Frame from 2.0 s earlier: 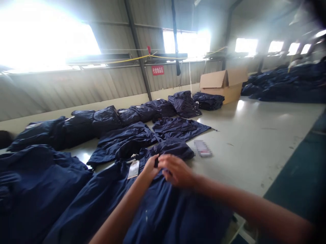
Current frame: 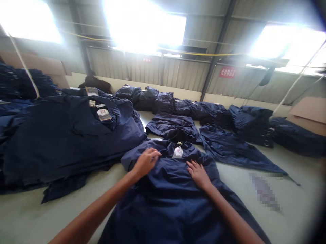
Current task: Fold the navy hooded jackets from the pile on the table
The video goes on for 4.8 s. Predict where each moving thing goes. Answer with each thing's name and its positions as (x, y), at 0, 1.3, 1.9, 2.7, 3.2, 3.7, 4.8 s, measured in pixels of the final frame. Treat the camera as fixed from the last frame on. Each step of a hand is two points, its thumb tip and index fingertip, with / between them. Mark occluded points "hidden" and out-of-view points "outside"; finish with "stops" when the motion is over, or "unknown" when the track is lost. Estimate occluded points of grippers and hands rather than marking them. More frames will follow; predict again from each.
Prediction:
navy hooded jacket: (173, 197) (175, 185) (177, 195) (175, 194) (176, 198) (173, 217) (180, 220)
left hand: (157, 156)/(161, 156) (140, 133)/(142, 133) (103, 138)/(106, 129) unknown
right hand: (189, 168)/(186, 162) (170, 152)/(167, 149) (156, 162)/(154, 155) (147, 160)/(144, 159) (144, 161)/(140, 160) (150, 132)/(152, 132) (223, 180)/(221, 171)

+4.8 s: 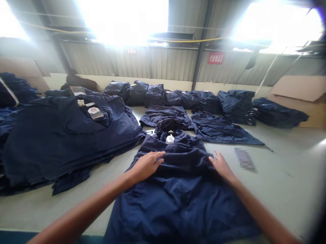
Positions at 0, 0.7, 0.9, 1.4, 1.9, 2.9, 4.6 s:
navy hooded jacket: (176, 190) (170, 172) (169, 169) (170, 168) (174, 177) hidden (165, 116)
navy hooded jacket: (76, 132) (76, 132) (76, 132) (76, 132) (76, 132) (76, 132) (91, 138)
left hand: (163, 159)/(166, 152) (150, 151)/(153, 146) (149, 147)/(153, 137) (149, 148)/(151, 143) unknown
right hand: (210, 155)/(209, 149) (190, 161)/(188, 154) (191, 153)/(187, 140) (192, 151)/(190, 146) (211, 150)/(204, 146) unknown

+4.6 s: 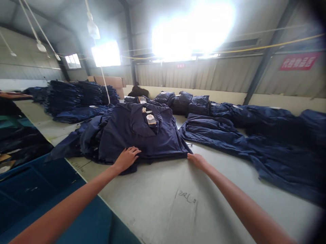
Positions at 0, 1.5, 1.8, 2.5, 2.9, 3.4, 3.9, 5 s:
navy hooded jacket: (143, 136) (232, 208) (218, 222) (207, 220) (207, 209) (210, 203) (210, 210) (210, 213)
left hand: (137, 156)/(141, 153) (189, 203)/(209, 197) (183, 220)/(197, 198) (197, 174)/(198, 171) (264, 195)/(270, 187) (251, 186)/(263, 177) (252, 187)/(256, 181) (251, 192)/(255, 187)
right hand: (189, 157)/(189, 160) outside outside/(288, 227) (279, 197)/(274, 188) (278, 195)/(273, 192) (274, 197)/(262, 189) (265, 194)/(259, 186) (281, 196)/(281, 192)

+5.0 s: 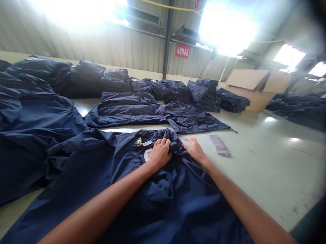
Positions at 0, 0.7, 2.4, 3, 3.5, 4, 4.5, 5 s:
navy hooded jacket: (148, 193) (147, 195) (148, 192) (148, 196) (146, 196) (143, 190) (142, 175) (134, 188)
left hand: (169, 152)/(171, 146) (174, 148)/(176, 135) (170, 146)/(171, 131) (172, 153)/(172, 150) (138, 152)/(149, 153) (122, 166)/(132, 166) (75, 115)/(83, 114) unknown
right hand: (184, 143)/(184, 140) (196, 135)/(194, 137) (199, 133)/(201, 130) (173, 155)/(170, 148) (174, 160)/(161, 159) (172, 164)/(166, 166) (147, 122)/(147, 117) (32, 189)/(13, 183)

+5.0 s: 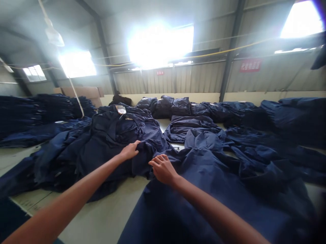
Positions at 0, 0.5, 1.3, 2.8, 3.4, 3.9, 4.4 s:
navy hooded jacket: (204, 200) (206, 200) (205, 217) (221, 212) (207, 176) (209, 196) (214, 238)
right hand: (153, 168)/(149, 162) (165, 172)/(161, 167) (191, 184)/(184, 173) outside (235, 174)/(236, 167) (243, 193)/(242, 183) (265, 227)/(257, 203)

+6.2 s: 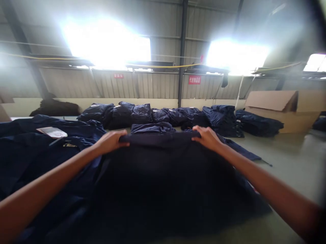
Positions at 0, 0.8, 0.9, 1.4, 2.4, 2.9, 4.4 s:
navy hooded jacket: (166, 183) (163, 180) (163, 181) (164, 181) (177, 201) (173, 200) (160, 226)
navy hooded jacket: (43, 156) (43, 156) (43, 156) (43, 156) (3, 197) hidden (23, 178)
left hand: (131, 136)/(127, 130) (143, 177)/(147, 170) (143, 177)/(146, 170) (143, 181)/(146, 173) (94, 186)/(93, 173) unknown
right hand: (196, 139)/(193, 130) (180, 168)/(180, 163) (181, 168)/(180, 164) (181, 167)/(180, 164) (200, 192)/(196, 185) (199, 194)/(196, 187) (194, 204)/(191, 191)

